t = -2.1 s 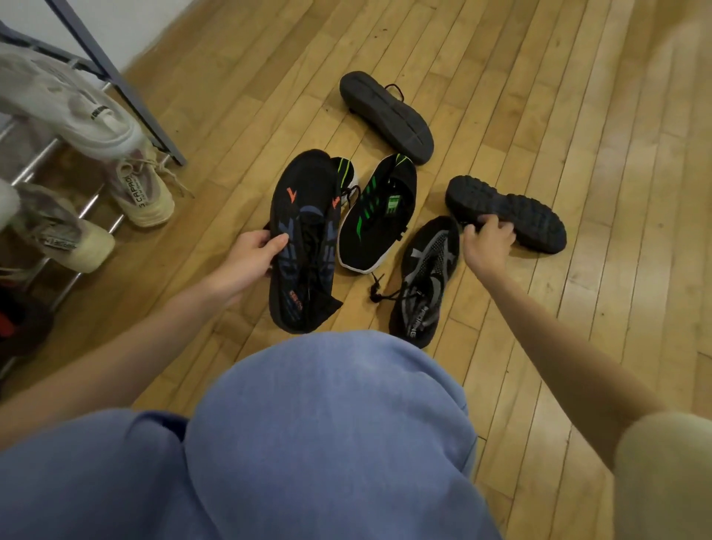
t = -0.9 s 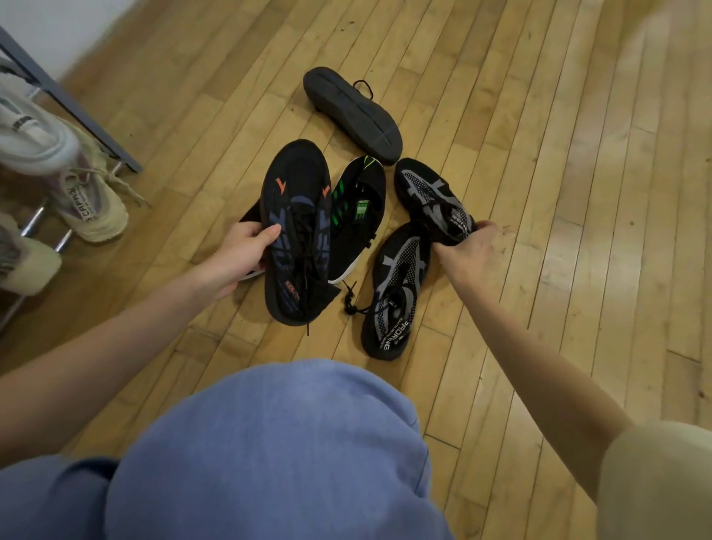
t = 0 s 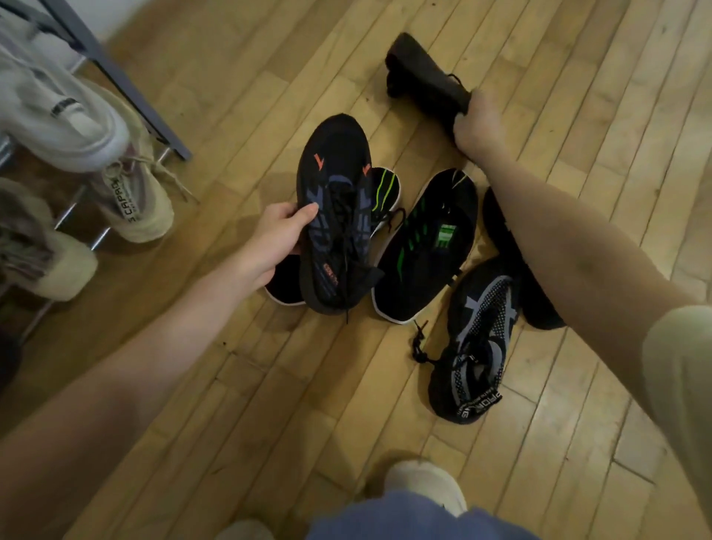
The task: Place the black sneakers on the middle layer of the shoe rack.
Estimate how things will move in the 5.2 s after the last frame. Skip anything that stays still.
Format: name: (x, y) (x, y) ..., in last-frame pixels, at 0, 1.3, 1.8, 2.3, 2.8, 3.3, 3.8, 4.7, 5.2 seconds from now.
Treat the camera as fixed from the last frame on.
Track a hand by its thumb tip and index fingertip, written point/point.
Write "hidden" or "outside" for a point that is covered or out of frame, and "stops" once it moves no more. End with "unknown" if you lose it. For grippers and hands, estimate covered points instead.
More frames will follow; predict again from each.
black sneaker with orange marks: (336, 214) (184, 382) (173, 393) (158, 404) outside hidden hidden hidden hidden
black sneaker with orange marks: (428, 83) (260, 375) (238, 372) (223, 373) (77, 225) hidden hidden hidden hidden
left hand: (316, 205)/(326, 216) (149, 393)/(161, 386) (183, 442)/(182, 437) (147, 458)/(152, 439) outside unknown
right hand: (459, 115)/(467, 107) (224, 325)/(206, 280) (248, 453)/(277, 363) (230, 436)/(256, 344) (134, 349)/(158, 234) outside unknown

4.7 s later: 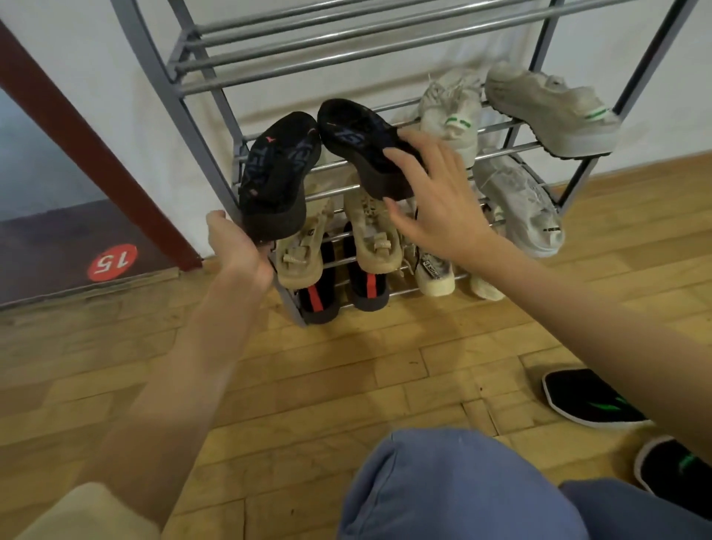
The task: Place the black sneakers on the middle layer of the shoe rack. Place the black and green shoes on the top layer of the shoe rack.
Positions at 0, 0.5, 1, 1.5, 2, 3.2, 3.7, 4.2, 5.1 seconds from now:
black and green shoe: (601, 399) (601, 399) (601, 399) (608, 392) (620, 381) (607, 166) (515, 18) (508, 21) outside
black and green shoe: (679, 473) (679, 473) (679, 473) outside outside outside outside outside outside
left hand: (230, 215)/(247, 208) (442, 337)/(442, 339) (551, 372)/(549, 375) (577, 398)/(549, 384) (588, 371)/(587, 369) outside outside outside outside
right hand: (389, 197)/(393, 152) (600, 355)/(607, 332) (688, 489)/outside (666, 477)/outside outside outside outside outside (663, 243)/(662, 244)

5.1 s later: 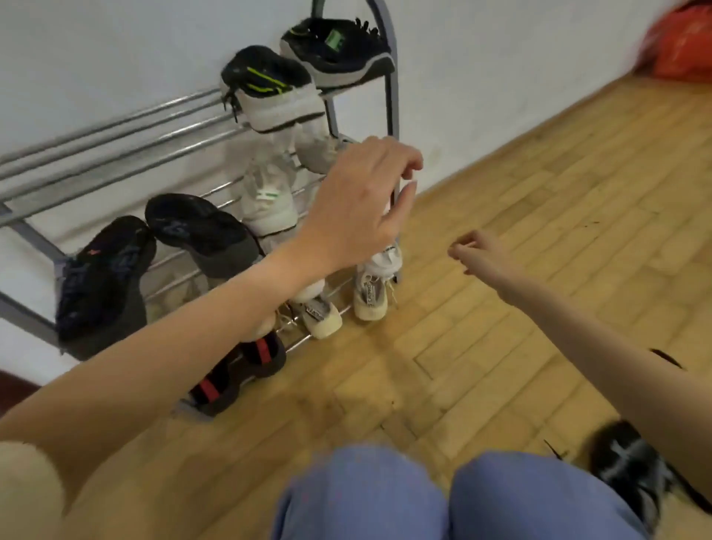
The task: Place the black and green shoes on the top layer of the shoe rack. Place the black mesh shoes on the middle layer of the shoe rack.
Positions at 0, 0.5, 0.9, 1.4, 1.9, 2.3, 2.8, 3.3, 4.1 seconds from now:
black and gray mesh shoe: (632, 468) (632, 468) (623, 489) (575, 370) (542, 380) (489, 341) (454, 245) outside outside
black and gray mesh shoe: outside outside outside outside (698, 416) (585, 370) (527, 262) outside outside
left hand: (408, 180)/(413, 168) (527, 338)/(534, 330) (523, 389)/(525, 386) (545, 392)/(536, 400) (519, 390)/(512, 397) (472, 362)/(466, 367) (432, 297)/(428, 303) outside outside
right hand: (448, 247)/(451, 246) (648, 453)/(667, 467) (636, 490)/(679, 495) (606, 384)/(613, 387) (673, 469)/outside (565, 382)/(585, 397) (512, 306)/(528, 326) outside/(430, 101) outside/(108, 46)

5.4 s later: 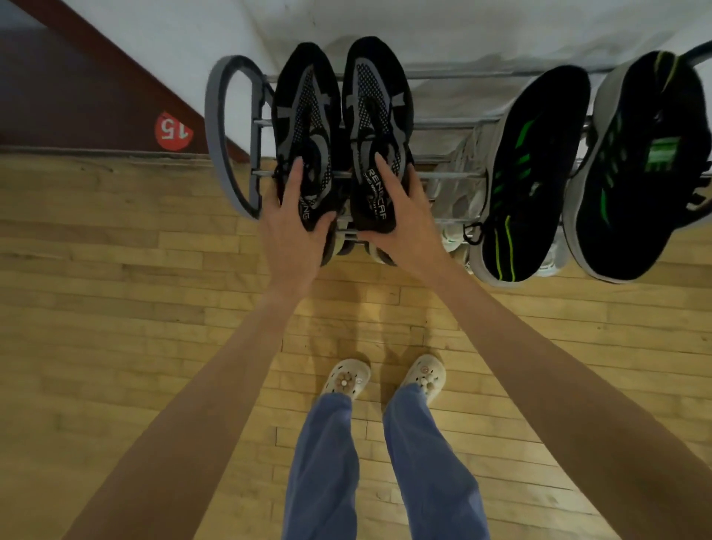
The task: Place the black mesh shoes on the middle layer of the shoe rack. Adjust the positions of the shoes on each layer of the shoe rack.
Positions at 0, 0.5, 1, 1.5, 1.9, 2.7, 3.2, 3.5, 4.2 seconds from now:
black and green shoe: (532, 175) (532, 175) (532, 175) (558, 188) (589, 169) outside outside outside (567, 156)
black and green shoe: (640, 165) (640, 165) (640, 165) (633, 164) (621, 165) (534, 203) (593, 168) (642, 140) (625, 138)
black and gray mesh shoe: (308, 134) (283, 127) (267, 139) stops
black and gray mesh shoe: (377, 131) (348, 125) (332, 134) stops
left hand: (335, 208)/(296, 164) (301, 205)/(274, 194) (342, 248)/(312, 220) (537, 252)/(477, 238) (513, 240)/(498, 233) (450, 121)/(462, 133) (519, 237)/(530, 236) (596, 208)/(578, 229) (497, 235)/(491, 240)
right hand: (357, 233)/(382, 157) (314, 218)/(345, 160) (466, 239)/(478, 201) (601, 242)/(689, 238) (617, 258)/(616, 255) (674, 248)/(644, 221) (652, 169)/(652, 158) (613, 194)/(616, 175) (575, 235)/(632, 201)

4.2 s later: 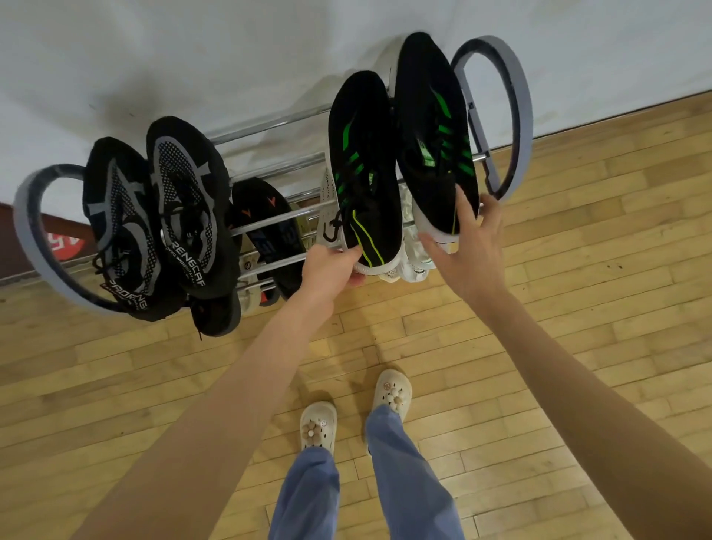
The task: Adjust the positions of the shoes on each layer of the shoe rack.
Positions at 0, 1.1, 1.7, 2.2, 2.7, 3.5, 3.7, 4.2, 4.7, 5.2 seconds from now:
black sneaker with orange marks: (216, 310) (216, 310) (216, 310) (216, 310) (216, 310) (216, 310) (216, 310) (216, 310) (239, 297) (224, 284)
black and green shoe: (365, 173) (381, 149) (412, 192) hidden hidden hidden hidden hidden hidden hidden
black and green shoe: (436, 136) (448, 133) (477, 194) hidden hidden hidden hidden hidden hidden hidden
white sneaker with green stripe: hidden hidden (334, 237) (346, 234) (374, 231) (384, 197) (387, 195) (390, 190) stops
white sneaker with green stripe: hidden hidden (419, 245) (412, 229) (421, 216) (429, 201) (433, 197) (445, 194) stops
left hand: (360, 251)/(360, 257) (393, 226)/(395, 252) (346, 290)/(337, 268) (348, 260)/(342, 249) (373, 254)/(370, 248) (400, 249)/(388, 224) (408, 246)/(389, 222) (380, 271)/(380, 251) (252, 321)/(239, 310) (237, 315)/(223, 304)
right hand: (423, 230)/(456, 187) (460, 248)/(484, 219) (399, 291)/(438, 260) (407, 261)/(434, 246) (414, 244)/(431, 234) (426, 241)/(453, 224) (429, 239)/(454, 222) (399, 272)/(408, 257) (297, 307)/(306, 274) (283, 304)/(292, 274)

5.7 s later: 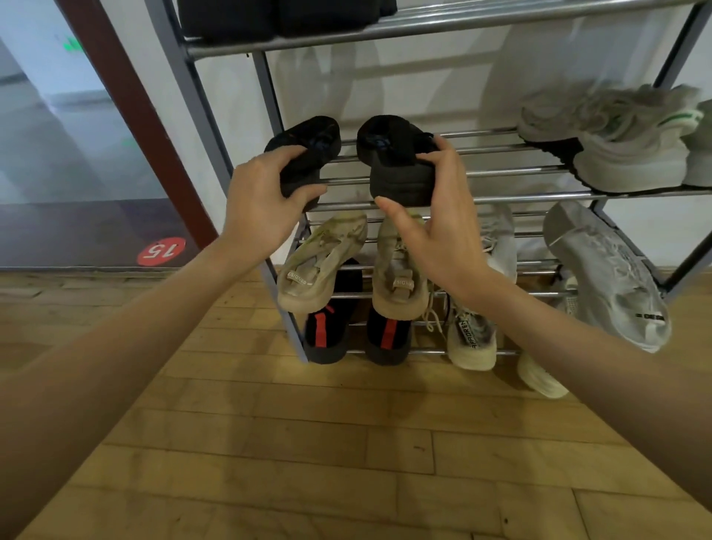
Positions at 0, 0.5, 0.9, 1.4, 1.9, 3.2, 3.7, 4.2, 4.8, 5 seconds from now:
black sneaker with orange marks: (303, 154) (296, 160) (295, 160) stops
black sneaker with orange marks: (397, 158) (371, 159) (363, 157) (368, 149) stops
beige sneaker: (320, 262) (320, 262) (320, 262) (323, 260) (326, 255) (309, 256) (319, 262) (336, 274) stops
beige sneaker: (399, 271) (399, 271) (399, 271) (395, 254) (398, 248) (363, 244) (369, 262) stops
left hand: (324, 180)/(305, 140) (302, 205)/(282, 159) (300, 199)/(278, 154) (296, 303)/(297, 266) (299, 309)/(300, 281) (311, 303)/(304, 275) (331, 249)/(336, 231) (362, 231)/(394, 213) (370, 204)/(386, 209) (425, 158)/(431, 155)
right hand: (381, 199)/(413, 162) (348, 209)/(374, 164) (333, 210)/(361, 178) (383, 319)/(372, 289) (390, 314)/(378, 290) (363, 308)/(359, 263) (390, 260)/(412, 233) (432, 273)/(434, 264) (472, 257)/(467, 241) (486, 246)/(477, 234)

